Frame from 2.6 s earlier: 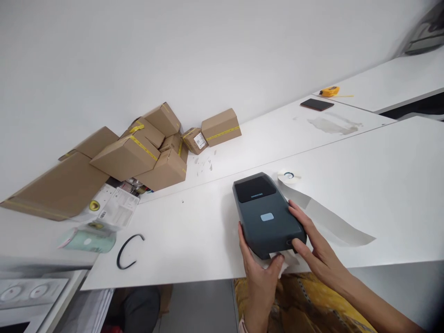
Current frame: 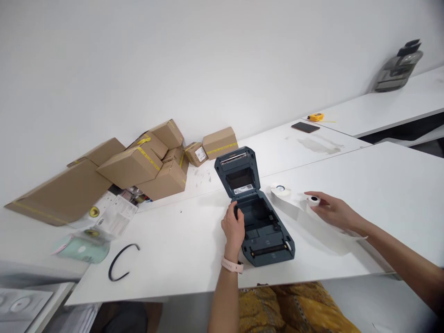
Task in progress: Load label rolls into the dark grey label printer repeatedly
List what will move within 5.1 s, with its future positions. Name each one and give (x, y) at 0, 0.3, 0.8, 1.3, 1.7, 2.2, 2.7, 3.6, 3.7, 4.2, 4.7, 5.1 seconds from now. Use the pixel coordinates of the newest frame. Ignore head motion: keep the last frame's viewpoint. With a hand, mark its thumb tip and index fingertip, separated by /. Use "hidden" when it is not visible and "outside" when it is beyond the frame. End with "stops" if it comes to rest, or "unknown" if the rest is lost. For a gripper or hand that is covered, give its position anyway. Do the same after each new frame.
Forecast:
dark grey label printer: (262, 220) (262, 220) (260, 222) (260, 232) (250, 209) (250, 215) (254, 213) (254, 215) stops
large wide white label roll: (280, 193) (280, 193) (279, 192) (255, 214) (253, 218) (254, 220) (253, 219) stops
left hand: (239, 211)/(237, 202) (237, 211)/(234, 200) (238, 210)/(242, 208) (238, 211)/(242, 208) (237, 211)/(242, 208) (238, 211)/(242, 206) (245, 216)/(240, 203) (260, 276)/(271, 284) (273, 277)/(280, 283) (277, 281)/(283, 288) stops

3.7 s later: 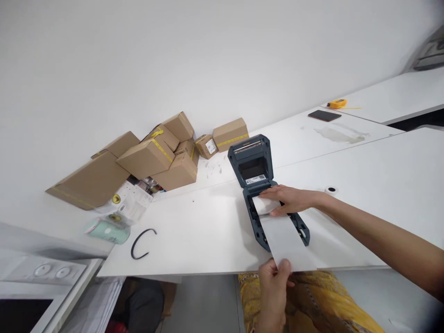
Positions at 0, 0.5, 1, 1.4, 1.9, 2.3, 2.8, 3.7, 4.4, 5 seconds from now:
dark grey label printer: (267, 203) (267, 203) (267, 203) (269, 204) (274, 210) stops
left hand: (286, 261)/(293, 268) (291, 265)/(296, 273) (290, 266)/(296, 274) (290, 266)/(295, 276) (289, 265)/(295, 275) (286, 264)/(290, 276) (260, 227)/(247, 218) (276, 265)/(293, 281) (289, 275)/(297, 294) (248, 225)/(254, 234)
right hand: (270, 217)/(256, 199) (270, 217)/(256, 198) (270, 216)/(256, 199) (265, 131)/(258, 131) (293, 200)/(280, 197) (294, 219)/(293, 202) (295, 221)/(293, 205) (316, 220)/(296, 210) (308, 223)/(294, 214) (308, 224)/(294, 215)

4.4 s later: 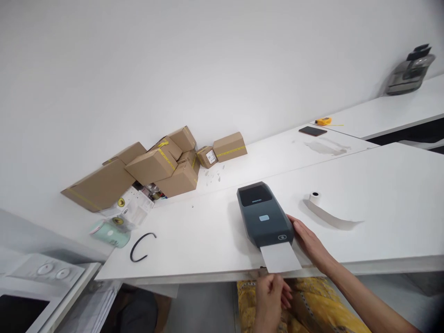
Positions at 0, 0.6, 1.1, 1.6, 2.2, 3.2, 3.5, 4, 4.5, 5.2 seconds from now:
dark grey label printer: (264, 215) (265, 215) (265, 214) (261, 212) (264, 214) (260, 205) (259, 202) (261, 202) (262, 204) (263, 210)
large wide white label roll: hidden hidden hidden hidden hidden (258, 206) (258, 206) (257, 204) (259, 208) (292, 184)
left hand: (275, 265)/(284, 287) (242, 224)/(248, 234) (243, 227)/(248, 234) (242, 226)/(248, 235) (238, 231)/(240, 222) (244, 197)/(239, 191) (243, 199)/(239, 192) (243, 199)/(236, 188) (243, 200)/(240, 193) (243, 200)/(244, 195)
right hand: (293, 221)/(282, 215) (293, 222)/(283, 216) (294, 222)/(287, 214) (270, 226)/(263, 218) (291, 223)/(289, 202) (250, 153)/(247, 149) (243, 143)/(247, 140) (254, 200)/(249, 194) (264, 214)/(252, 202) (300, 191)/(284, 181)

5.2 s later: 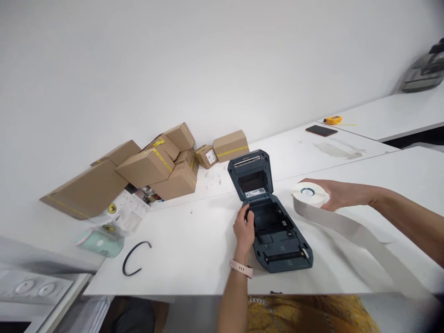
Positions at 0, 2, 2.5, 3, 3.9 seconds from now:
large wide white label roll: (309, 197) (295, 206) stops
left hand: (250, 211)/(249, 205) (252, 212)/(253, 207) (255, 212)/(256, 206) (254, 218)/(258, 212) (284, 275)/(296, 277)
right hand: (319, 207)/(298, 192) (270, 232)/(266, 229) unknown

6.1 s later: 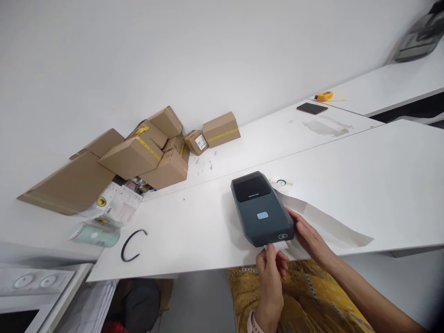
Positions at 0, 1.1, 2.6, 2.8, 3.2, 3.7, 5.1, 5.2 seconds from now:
small narrow white label roll: hidden hidden (260, 209) (261, 210) (261, 201) (326, 183) hidden hidden
large wide white label roll: (282, 187) (282, 187) (282, 187) (282, 187) (282, 187) (282, 187) (286, 178) (281, 175)
left hand: (269, 242)/(284, 261) (250, 240)/(238, 224) (244, 197)/(232, 186) (241, 197)/(230, 186) (238, 197)/(231, 187) (238, 197)/(232, 187) (239, 197)/(245, 194) (238, 197)/(244, 193)
right hand: (296, 223)/(284, 208) (285, 225)/(278, 204) (256, 201)/(255, 203) (258, 203)/(256, 205) (252, 200)/(253, 201) (320, 187)/(324, 184) (287, 184)/(276, 170) (281, 186)/(269, 171)

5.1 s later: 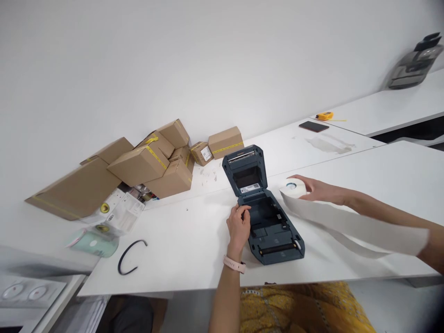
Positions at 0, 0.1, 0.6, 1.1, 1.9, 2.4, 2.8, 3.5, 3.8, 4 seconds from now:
dark grey label printer: (268, 220) (268, 220) (261, 213) (263, 213) (264, 215) (268, 217) (267, 222) (270, 229) (272, 234) (275, 238)
large wide white label roll: (293, 192) (289, 190) (261, 217) (262, 216) (261, 215) (262, 216) hidden hidden hidden hidden
left hand: (245, 211)/(251, 208) (245, 210)/(250, 206) (243, 208)/(249, 206) (245, 209)/(249, 204) (245, 263)/(257, 267) (287, 278)/(298, 292) (285, 279)/(296, 292) (260, 238)/(242, 226) (261, 240)/(243, 230) (260, 241)/(243, 232)
right hand: (294, 199)/(282, 185) (289, 201)/(276, 185) (263, 230)/(249, 208) (257, 225)/(248, 211) (254, 135)/(248, 135) (273, 193)/(261, 182) (290, 239)/(276, 229) (289, 233)/(288, 213) stops

